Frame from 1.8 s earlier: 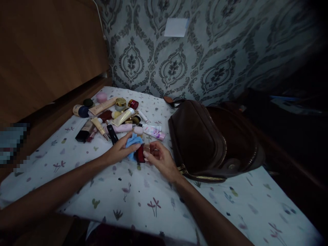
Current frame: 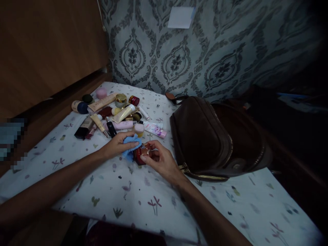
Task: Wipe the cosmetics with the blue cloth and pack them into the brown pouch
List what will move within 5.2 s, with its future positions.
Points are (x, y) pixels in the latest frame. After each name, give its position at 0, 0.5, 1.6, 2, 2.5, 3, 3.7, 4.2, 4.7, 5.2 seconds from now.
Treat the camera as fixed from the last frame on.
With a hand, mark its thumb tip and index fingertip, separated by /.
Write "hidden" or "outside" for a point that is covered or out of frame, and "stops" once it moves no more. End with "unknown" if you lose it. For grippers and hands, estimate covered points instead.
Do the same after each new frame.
red jar with rose-gold lid: (142, 154) (140, 154) (139, 158) (138, 158) (138, 155) (140, 155) (139, 154) (137, 156) (140, 154) (143, 148)
left hand: (141, 144)/(137, 144) (140, 139)/(139, 141) (141, 141)/(139, 143) (141, 142)/(139, 144) (139, 139)/(135, 143) (137, 149)/(140, 145) (139, 145)/(139, 142) (137, 142)/(137, 140) (137, 144)/(138, 141) (137, 137)/(136, 139)
right hand: (140, 156)/(144, 149) (142, 163)/(142, 144) (139, 164)/(143, 148) (141, 164)/(143, 149) (139, 164)/(141, 147) (142, 162)/(143, 144) (140, 162)/(144, 146) (141, 166)/(140, 149) (141, 164)/(142, 146) (150, 153)/(148, 140)

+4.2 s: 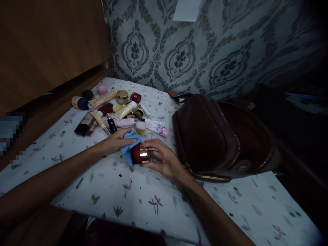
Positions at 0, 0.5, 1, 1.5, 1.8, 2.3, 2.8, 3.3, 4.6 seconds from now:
red jar with rose-gold lid: (139, 154) (142, 153) (145, 146) (152, 137) (152, 138) (151, 137) (154, 137) (147, 144) (158, 145)
blue cloth: (130, 144) (132, 142) (131, 143) (135, 146) (135, 145) (136, 149) (139, 155) (132, 142) (138, 151)
left hand: (139, 140)/(139, 138) (139, 142)/(140, 139) (139, 135)/(138, 136) (142, 137)/(143, 136) (142, 138)/(143, 136) (145, 141)/(142, 142) (148, 147)/(144, 148) (140, 136)/(135, 139) (146, 142)/(143, 142)
right hand: (143, 165)/(142, 147) (143, 163)/(144, 145) (152, 151)/(151, 138) (159, 140)/(156, 134) (160, 140)/(154, 135) (157, 141)/(159, 132) (153, 143)/(161, 134) (152, 147)/(152, 135) (145, 151)/(153, 136)

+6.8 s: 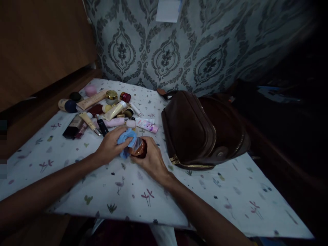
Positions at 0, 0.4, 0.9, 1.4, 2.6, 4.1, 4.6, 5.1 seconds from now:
red jar with rose-gold lid: (139, 148) (139, 146) (144, 140) (144, 136) (263, 105) (188, 102) (187, 104) (186, 107)
blue cloth: (126, 142) (126, 141) (127, 145) (132, 155) (205, 153) (199, 154) (199, 154) (202, 155)
left hand: (132, 137)/(128, 140) (131, 137)/(129, 139) (133, 138)/(130, 143) (140, 150)/(141, 144) (192, 151)/(229, 141) (193, 149)/(216, 141) stops
right hand: (133, 155)/(137, 141) (131, 155)/(136, 139) (136, 147)/(141, 132) (144, 137)/(143, 126) (260, 110)/(265, 101) (182, 110)/(185, 102) (180, 119)/(181, 117) unknown

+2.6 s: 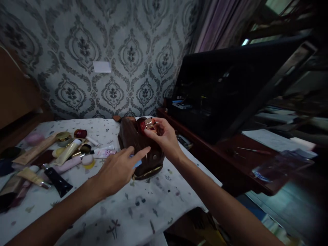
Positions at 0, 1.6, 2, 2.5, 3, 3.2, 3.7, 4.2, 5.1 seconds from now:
red jar with rose-gold lid: (148, 126) (132, 126) (132, 127) (133, 129) (133, 130) (133, 130) hidden hidden hidden
blue cloth: (137, 163) (137, 164) (138, 164) (139, 164) (139, 164) (139, 164) (138, 164) (137, 166) (99, 178)
left hand: (130, 164)/(147, 149) (134, 162)/(144, 150) (133, 162)/(144, 151) (134, 162)/(145, 151) (134, 162)/(145, 152) (135, 162)/(145, 153) (135, 162)/(145, 152) (133, 165)/(146, 150) (98, 178)/(102, 176)
right hand: (144, 130)/(150, 122) (129, 132)/(130, 126) (131, 139)/(132, 137) unknown

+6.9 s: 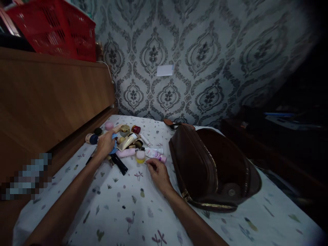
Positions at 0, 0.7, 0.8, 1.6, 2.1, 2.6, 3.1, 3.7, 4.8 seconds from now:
blue cloth: (114, 144) (117, 140) (117, 140) (122, 143) (118, 171) (123, 165) (120, 142) (112, 146) hidden
frosted jar with gold lid: (125, 131) (126, 130) (126, 130) (128, 133) (135, 164) (137, 157) (130, 133) (123, 130) (123, 130)
small dark red jar: (136, 129) (136, 129) (136, 129) (136, 129) (136, 129) (136, 129) (136, 129) (136, 129) (142, 124)
left hand: (113, 138)/(115, 133) (127, 132)/(126, 123) (128, 132)/(126, 124) (129, 135)/(128, 127) (133, 168)/(139, 155) (138, 161)/(141, 150) (129, 132)/(127, 128) (120, 138)/(120, 132) (142, 126)/(144, 126)
right hand: (149, 165)/(145, 163) (149, 166)/(145, 164) (149, 166)/(144, 164) (142, 171)/(137, 166) (140, 172)/(141, 156) (143, 170)/(142, 156) (144, 170)/(141, 158) (145, 170)/(141, 161) (146, 169)/(142, 163)

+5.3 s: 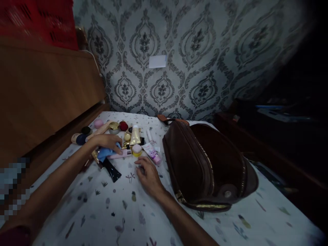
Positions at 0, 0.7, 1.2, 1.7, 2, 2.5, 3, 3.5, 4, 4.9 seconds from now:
blue cloth: (107, 152) (132, 161) (115, 173) (81, 136) (81, 138) (82, 140) (72, 152) (78, 148) (101, 150) (106, 157)
beige bottle with navy cap: (78, 139) (78, 139) (78, 139) (80, 137) (83, 138) (82, 137) (82, 137) (87, 134) (118, 140) (115, 142)
pale pink tube: (120, 154) (138, 154) (140, 153) (140, 152) (140, 153) (140, 153) (140, 153) (140, 153) (140, 153) (139, 143)
small yellow jar with pink lid: (137, 150) (148, 146) (145, 148) stops
black tube: (111, 170) (111, 170) (103, 192) (86, 181) stops
left hand: (120, 151)/(121, 145) (141, 150)/(138, 148) (115, 184)/(118, 173) (82, 141)/(85, 136) (75, 142)/(84, 134) (77, 145)/(85, 135) (79, 144)/(82, 133) (85, 141)/(89, 128) (104, 141)/(112, 135) (114, 147)/(118, 137)
right hand: (138, 169)/(133, 164) (144, 159)/(146, 148) (138, 166)/(135, 158) (139, 167)/(135, 159) (140, 166)/(135, 159) (140, 166)/(135, 159) (140, 167)/(135, 159) (140, 167)/(135, 160) (140, 167)/(135, 159) (145, 154)/(137, 144)

